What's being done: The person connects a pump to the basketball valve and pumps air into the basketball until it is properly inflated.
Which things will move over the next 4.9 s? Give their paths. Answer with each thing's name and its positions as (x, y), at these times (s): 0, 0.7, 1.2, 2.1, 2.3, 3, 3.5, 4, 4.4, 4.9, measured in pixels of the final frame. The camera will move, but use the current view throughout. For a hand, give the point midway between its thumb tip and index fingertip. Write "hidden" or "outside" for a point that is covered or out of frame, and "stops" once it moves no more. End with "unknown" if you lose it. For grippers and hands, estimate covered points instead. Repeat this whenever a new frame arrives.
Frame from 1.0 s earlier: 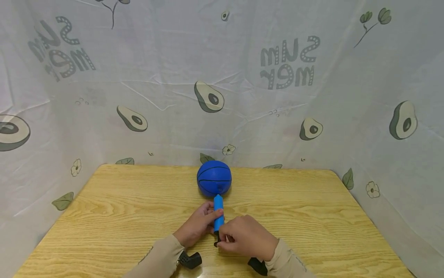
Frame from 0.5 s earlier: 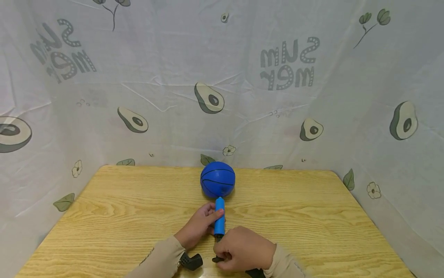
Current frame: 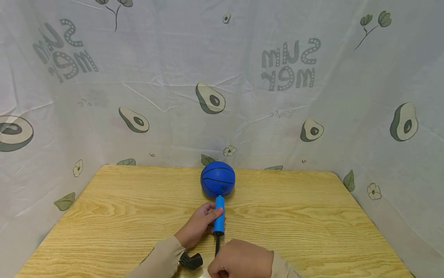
right hand: outside (229, 247) (229, 264) (223, 263) (224, 247) (227, 254) outside (227, 255) (224, 246) (224, 269)

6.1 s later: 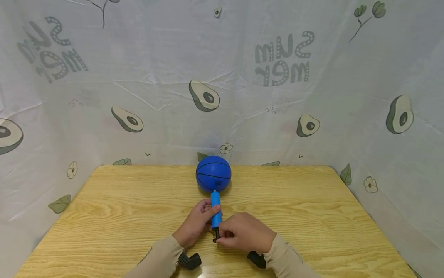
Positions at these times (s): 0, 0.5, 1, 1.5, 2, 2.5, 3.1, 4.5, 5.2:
right hand: (226, 242) (225, 265) (223, 273) (225, 240) (224, 249) (222, 277) (223, 247) (221, 273) (226, 240)

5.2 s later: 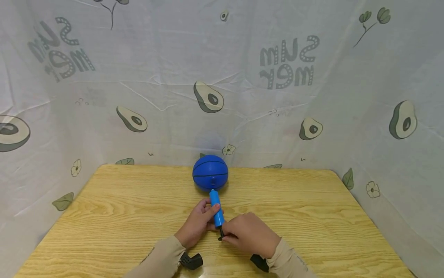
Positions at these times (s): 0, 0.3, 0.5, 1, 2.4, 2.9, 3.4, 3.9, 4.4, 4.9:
right hand: (228, 241) (229, 252) (228, 266) (222, 265) (222, 270) (226, 258) (224, 237) (225, 252) (222, 276) (226, 250)

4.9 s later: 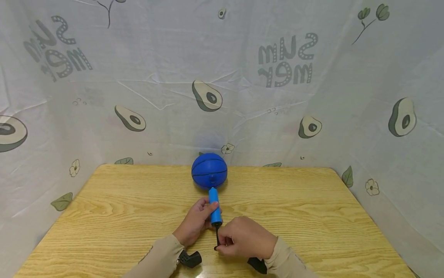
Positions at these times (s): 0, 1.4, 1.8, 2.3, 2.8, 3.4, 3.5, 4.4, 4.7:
right hand: (225, 249) (220, 277) (222, 253) (225, 240) (223, 266) (222, 267) (223, 256) (223, 263) (220, 277)

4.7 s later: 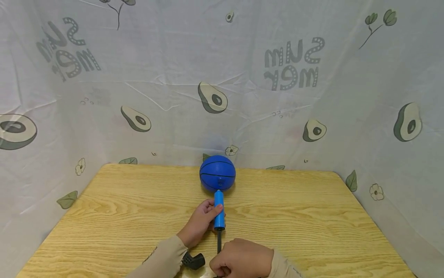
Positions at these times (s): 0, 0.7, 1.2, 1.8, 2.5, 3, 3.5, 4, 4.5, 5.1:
small blue basketball: (218, 174) (213, 172) (217, 173) (217, 173) (211, 175) (197, 187) (194, 197) (193, 201) stops
blue hand pump: (219, 214) (218, 211) (219, 213) (219, 212) (223, 212) (237, 204) stops
left hand: (226, 204) (226, 204) (226, 204) (226, 204) (228, 205) (223, 202) (208, 188) (213, 197) stops
right hand: (225, 277) (228, 241) (228, 251) (228, 269) (234, 231) (248, 210) (248, 208) (240, 208) (242, 207) (244, 208)

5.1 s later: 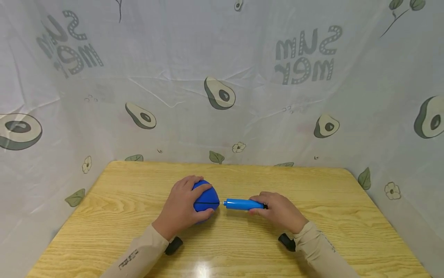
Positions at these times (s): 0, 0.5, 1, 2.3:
small blue basketball: (199, 202) (198, 202) (196, 201) (200, 186)
blue hand pump: (246, 205) (247, 207) (251, 207) (274, 197)
left hand: (217, 198) (216, 200) (215, 198) (211, 184)
right hand: (253, 208) (253, 210) (258, 209) (281, 199)

